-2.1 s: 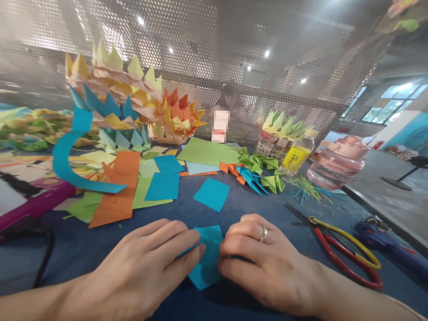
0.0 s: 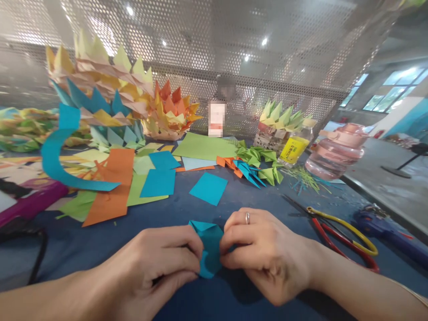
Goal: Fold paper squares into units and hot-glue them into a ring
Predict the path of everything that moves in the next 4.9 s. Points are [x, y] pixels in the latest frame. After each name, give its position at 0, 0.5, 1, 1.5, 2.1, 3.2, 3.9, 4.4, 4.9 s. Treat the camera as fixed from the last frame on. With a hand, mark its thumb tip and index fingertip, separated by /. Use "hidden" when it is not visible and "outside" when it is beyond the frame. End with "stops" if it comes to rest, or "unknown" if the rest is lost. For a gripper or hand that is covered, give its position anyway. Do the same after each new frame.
blue folded paper unit: [209, 248] [207, 251] [207, 249] [207, 248] [205, 240] [205, 249] [197, 247] [196, 246] [201, 238]
left hand: [191, 262]/[202, 283] [197, 252]/[193, 271] [198, 251]/[192, 266] [198, 251]/[193, 264] [201, 259]/[198, 276] [182, 281]/[196, 272] [188, 289]/[205, 279] [189, 288]/[207, 276] [205, 269]/[215, 267]
right hand: [240, 258]/[225, 273] [242, 250]/[217, 278] [239, 256]/[216, 284] [242, 260]/[218, 287] [240, 270]/[208, 284] [228, 252]/[217, 253] [204, 253]/[212, 250] [203, 251]/[211, 250] [208, 248]/[216, 229]

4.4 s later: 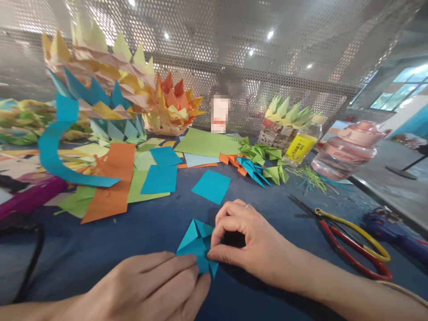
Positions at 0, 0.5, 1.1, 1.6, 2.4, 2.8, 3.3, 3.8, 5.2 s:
blue folded paper unit: [199, 248] [204, 239] [207, 242] [210, 240] [212, 234] [214, 234] [212, 225] [214, 233] [214, 229]
left hand: [192, 294]/[211, 280] [210, 274]/[219, 270] [214, 280]/[221, 283] [193, 281]/[227, 289] [189, 239]/[210, 242] [196, 248]/[210, 242] [196, 255]/[212, 250] [196, 261]/[207, 263] [201, 260]/[214, 258]
right hand: [206, 253]/[215, 252] [211, 249]/[220, 230] [211, 254]/[224, 224] [224, 233]/[222, 232] [221, 248]/[219, 251] [233, 238]/[222, 250] [227, 242]/[217, 247] [223, 255]/[221, 256] [221, 237]/[223, 244]

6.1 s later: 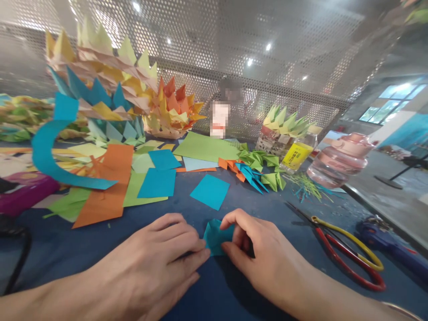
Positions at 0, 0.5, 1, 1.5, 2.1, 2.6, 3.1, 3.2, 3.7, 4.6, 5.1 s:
blue folded paper unit: [217, 237] [220, 237] [221, 239] [218, 242] [222, 278] [222, 283] [221, 285] [220, 286] [222, 280] [226, 280] [231, 266]
left hand: [198, 262]/[203, 274] [200, 275]/[207, 268] [199, 282]/[213, 268] [204, 279]/[213, 269] [206, 277]/[204, 271] [206, 278]/[207, 268] [207, 281]/[208, 263] [208, 283]/[210, 263] [202, 310]/[206, 270] [210, 303]/[221, 271] [221, 286]/[231, 276]
right hand: [230, 243]/[222, 234] [238, 242]/[229, 224] [240, 208]/[229, 207] [226, 229]/[225, 229] [219, 255]/[223, 254] [223, 261]/[211, 265] [224, 266]/[214, 268] [224, 268]/[215, 268] [241, 271]/[236, 282] [237, 296]/[252, 294] [245, 274]/[249, 286]

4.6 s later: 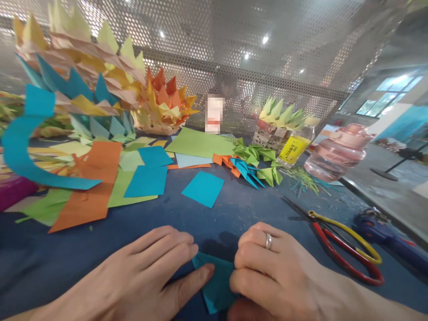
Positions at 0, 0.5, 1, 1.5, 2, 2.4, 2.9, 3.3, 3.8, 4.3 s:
blue folded paper unit: [217, 282] [222, 267] [223, 261] [221, 260] [216, 261] [222, 260] [219, 261] [213, 261] [209, 255] [220, 266]
left hand: [198, 307]/[213, 271] [210, 290]/[221, 278] [213, 266]/[214, 287] [204, 256]/[201, 275] [202, 259]/[214, 265] [206, 265]/[219, 280] [192, 294]/[207, 281] [202, 293]/[203, 291] outside/[215, 282] [215, 304]/[225, 290]
right hand: [227, 301]/[245, 295] [237, 275]/[242, 286] [232, 265]/[235, 275] [232, 268]/[242, 267] [230, 266]/[216, 273] [249, 279]/[237, 292] [253, 271]/[254, 292] [217, 255]/[212, 240] [221, 251]/[223, 252] [234, 269]/[226, 281]

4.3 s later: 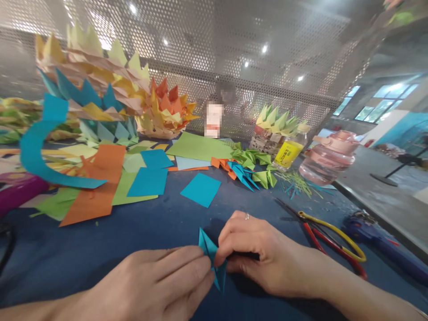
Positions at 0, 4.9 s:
blue folded paper unit: [213, 258] [242, 168]
left hand: [206, 286]/[216, 279] [163, 258]/[180, 286]
right hand: [225, 261]/[218, 272] [252, 157]/[253, 162]

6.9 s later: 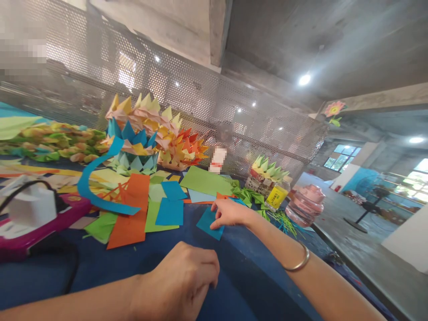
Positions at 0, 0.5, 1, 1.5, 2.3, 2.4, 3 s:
blue paper square: [209, 223] [210, 223] [211, 217] [220, 215] [227, 253] [226, 265] [221, 260]
left hand: [203, 278]/[212, 294] [203, 279]/[211, 294] [205, 259]/[219, 262] [209, 219]/[218, 221] [210, 262]/[219, 271] [208, 274]/[220, 284] [208, 262]/[201, 271]
right hand: [211, 231]/[211, 213] [214, 223]/[212, 215] [220, 215]/[212, 217] [227, 200]/[218, 203] [237, 260]/[225, 266] [234, 272]/[226, 280] [230, 262]/[238, 279]

